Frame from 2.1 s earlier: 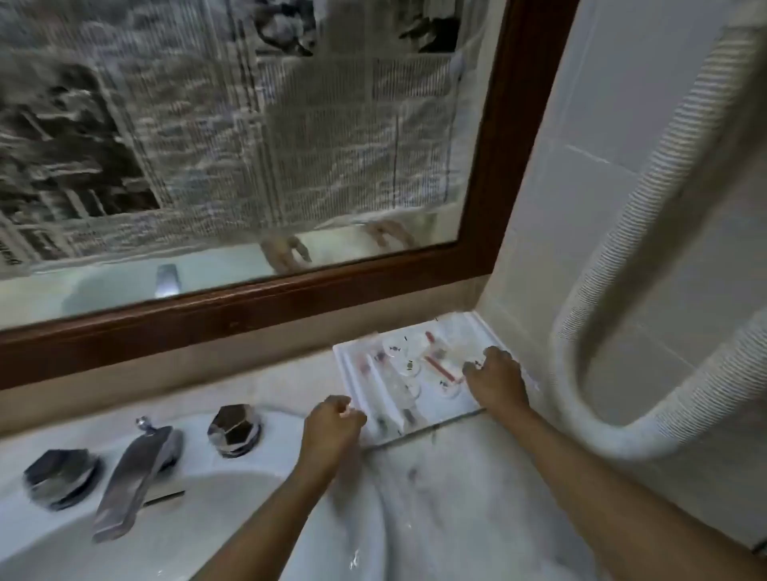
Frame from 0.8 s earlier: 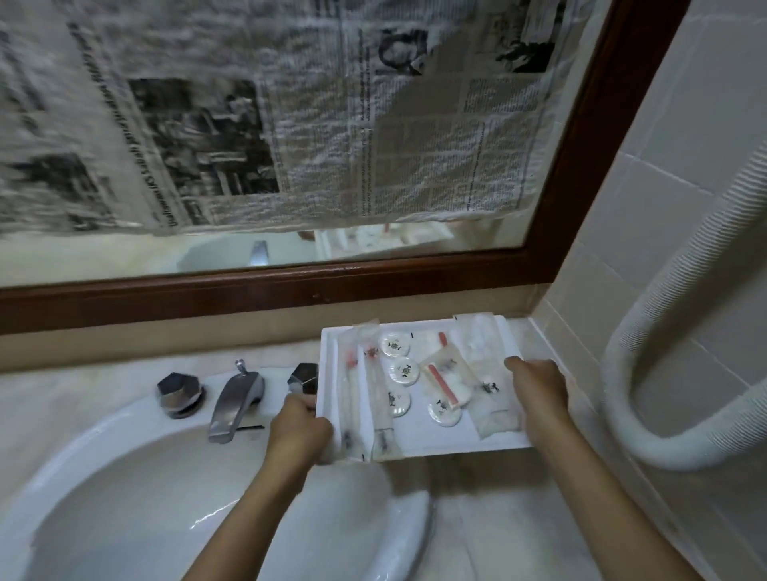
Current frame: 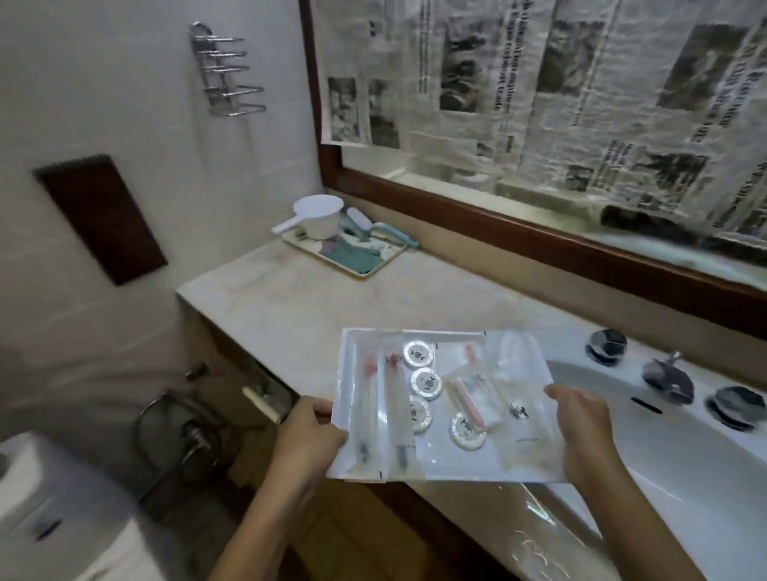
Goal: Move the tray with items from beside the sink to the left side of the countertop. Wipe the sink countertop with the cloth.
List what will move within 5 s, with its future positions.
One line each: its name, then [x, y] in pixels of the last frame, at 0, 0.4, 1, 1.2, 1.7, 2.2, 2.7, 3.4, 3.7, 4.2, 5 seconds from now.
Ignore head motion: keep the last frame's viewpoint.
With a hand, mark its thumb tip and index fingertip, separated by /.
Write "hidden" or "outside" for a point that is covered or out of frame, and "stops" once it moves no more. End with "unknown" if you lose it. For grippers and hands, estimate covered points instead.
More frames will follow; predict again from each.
white tray of toiletries: [443, 405] [340, 373] [266, 326] [255, 318] [251, 305] [248, 292] stops
green cloth: [351, 254] [351, 254] [351, 254] [351, 254] [351, 254] [351, 254] [342, 252] [351, 236] [415, 295] [478, 310] [454, 335]
left hand: [340, 433]/[340, 410] [239, 405]/[234, 390] [198, 347]/[198, 342] [195, 333]/[194, 334] [202, 316]/[195, 314] [224, 291]/[212, 278] [303, 313]/[307, 308] [304, 304]/[309, 292] [326, 312]/[332, 299] [373, 306]/[380, 299] [373, 306]/[381, 297]
right hand: [546, 386]/[548, 393] [401, 330]/[404, 330] [298, 266]/[305, 273] [283, 260]/[287, 265] [272, 252]/[277, 257] [290, 255]/[291, 252] [347, 253]/[352, 248] [359, 239]/[360, 234] [420, 284]/[415, 283] [452, 312]/[472, 304] [433, 331]/[452, 328]

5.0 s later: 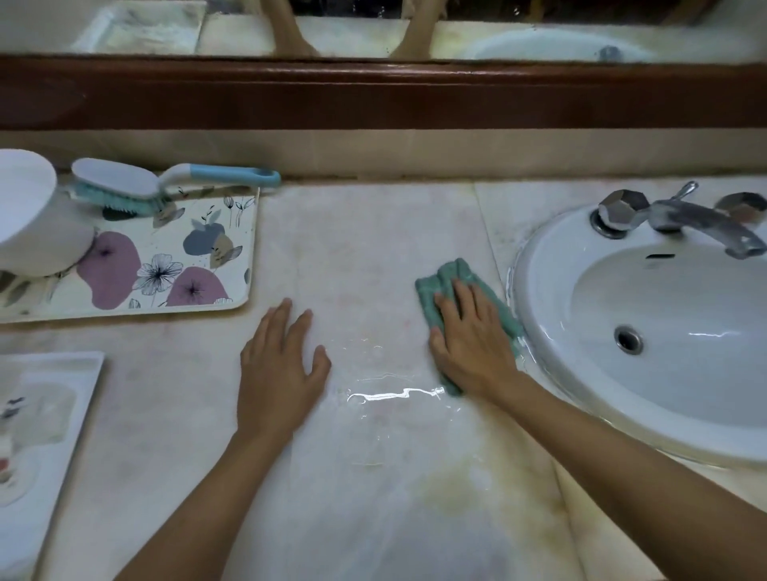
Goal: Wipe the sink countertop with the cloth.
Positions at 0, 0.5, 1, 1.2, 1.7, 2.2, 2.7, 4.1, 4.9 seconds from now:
green cloth: [461, 309] [435, 388] [349, 428] [432, 425] [469, 324] [458, 389] [581, 505] outside outside
left hand: [317, 350]/[306, 316] [285, 379]/[288, 338] [277, 394]/[281, 355] [276, 397]/[280, 355] [277, 404]/[274, 359] [382, 441]/[375, 399] [404, 456]/[380, 407] [666, 432]/[643, 406] outside
right hand: [438, 326]/[441, 296] [402, 418]/[400, 367] [303, 470]/[309, 409] [398, 457]/[395, 402] [435, 326]/[457, 292] [419, 405]/[430, 357] [551, 528]/[568, 468] [765, 529]/outside outside

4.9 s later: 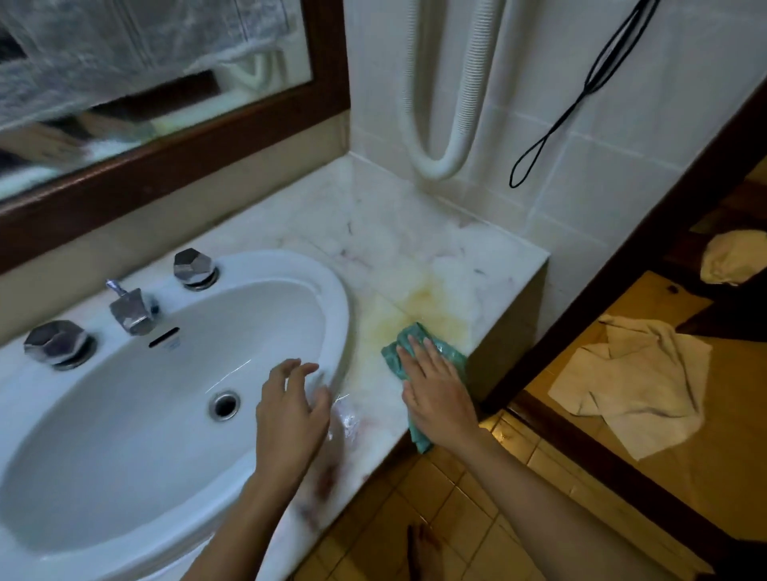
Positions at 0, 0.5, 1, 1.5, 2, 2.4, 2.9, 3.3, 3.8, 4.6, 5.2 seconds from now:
green cloth: [422, 363] [476, 265] [462, 278] [378, 258] [394, 197] [408, 281] [413, 253] [489, 270] [521, 254] [382, 397] [296, 515]
left hand: [322, 389]/[317, 370] [348, 342]/[329, 327] [350, 334]/[330, 323] [340, 298]/[327, 291] [344, 288]/[328, 282] [336, 283]/[329, 281] [336, 289]/[329, 283] [337, 291]/[328, 288] [340, 290]/[326, 288] [264, 504]/[257, 480] outside
right hand: [405, 379]/[399, 341] [447, 268]/[451, 244] [441, 288]/[434, 264] [363, 275]/[348, 256] [375, 206]/[371, 188] [397, 304]/[373, 284] [400, 268]/[387, 252] [464, 282]/[463, 253] [493, 259]/[495, 234] [361, 437]/[342, 400] [269, 576]/[249, 526]

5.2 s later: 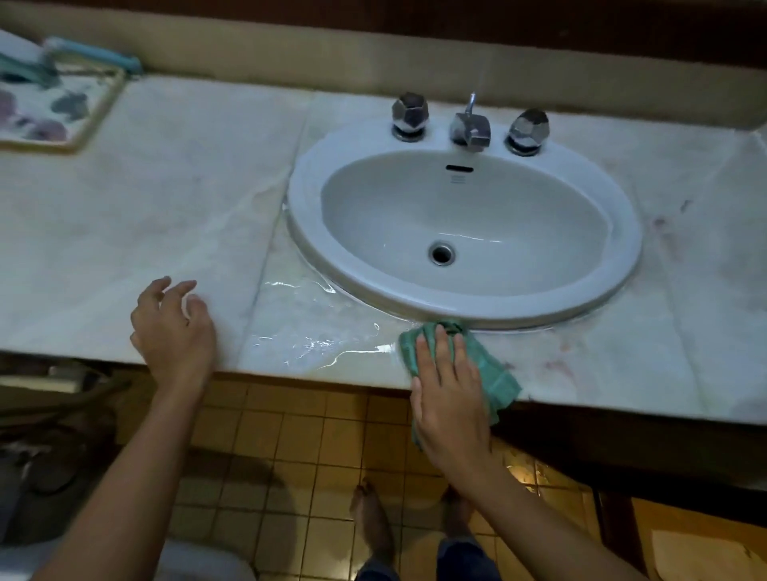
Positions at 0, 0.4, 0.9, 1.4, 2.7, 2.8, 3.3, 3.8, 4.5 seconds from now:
green cloth: [461, 365] [388, 349] [270, 332] [230, 253] [625, 382] [675, 368] [691, 327] [686, 206] [682, 345]
left hand: [189, 300]/[192, 288] [146, 304]/[150, 294] [137, 313]/[148, 294] [134, 319]/[148, 294] [473, 306]/[485, 299] [472, 302]/[484, 296] [624, 280]/[609, 259] [645, 266]/[626, 238] [641, 271]/[623, 242]
right hand: [418, 377]/[425, 338] [372, 379]/[348, 352] [246, 374]/[226, 338] [195, 271]/[192, 237] [586, 388]/[599, 345] [635, 363]/[651, 328] [651, 327]/[662, 290] [660, 203]/[664, 180] [644, 341]/[660, 307]

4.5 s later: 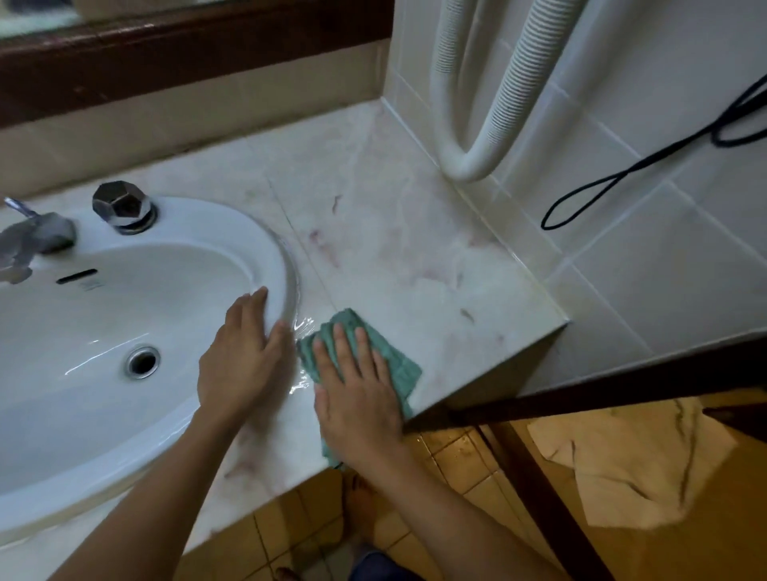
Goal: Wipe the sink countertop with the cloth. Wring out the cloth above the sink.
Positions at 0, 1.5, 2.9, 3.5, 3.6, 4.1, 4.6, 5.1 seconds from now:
green cloth: [357, 363] outside outside [4, 475] [28, 434] [59, 385] [56, 364] [51, 355]
left hand: [279, 319]/[262, 289] outside outside outside [10, 494]/outside outside/[12, 362] [54, 392]/[22, 399] [59, 393]/[44, 391]
right hand: [318, 383]/[326, 335] outside outside outside outside outside [92, 361]/[83, 359] [86, 347]/[77, 334]

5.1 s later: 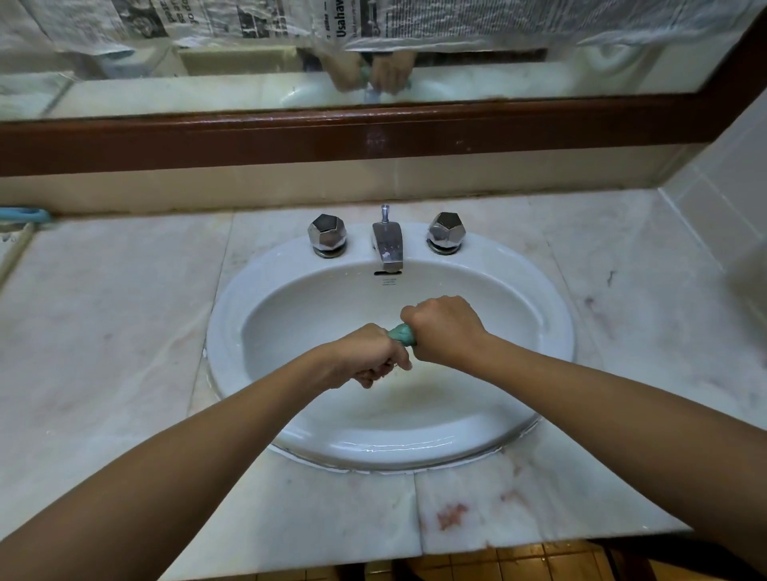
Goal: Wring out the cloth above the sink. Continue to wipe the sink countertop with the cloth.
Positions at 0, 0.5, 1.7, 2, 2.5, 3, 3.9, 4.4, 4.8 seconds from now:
green cloth: [401, 335] [416, 334] [395, 342] [394, 341] [388, 374] [387, 379] [142, 472] [113, 295] [165, 319]
left hand: [404, 368]/[394, 362] [379, 334]/[392, 292] [404, 377]/[386, 362] [408, 381]/[388, 362] [371, 387]/[382, 377] [337, 371]/[361, 334] [117, 482]/[137, 451] outside outside
right hand: [420, 338]/[417, 325] [410, 355]/[415, 346] [412, 355]/[413, 334] [417, 360]/[416, 336] [425, 383]/[411, 375] [380, 369]/[362, 380] [149, 464]/[152, 459] [131, 322]/[123, 315] [128, 330]/[173, 297]

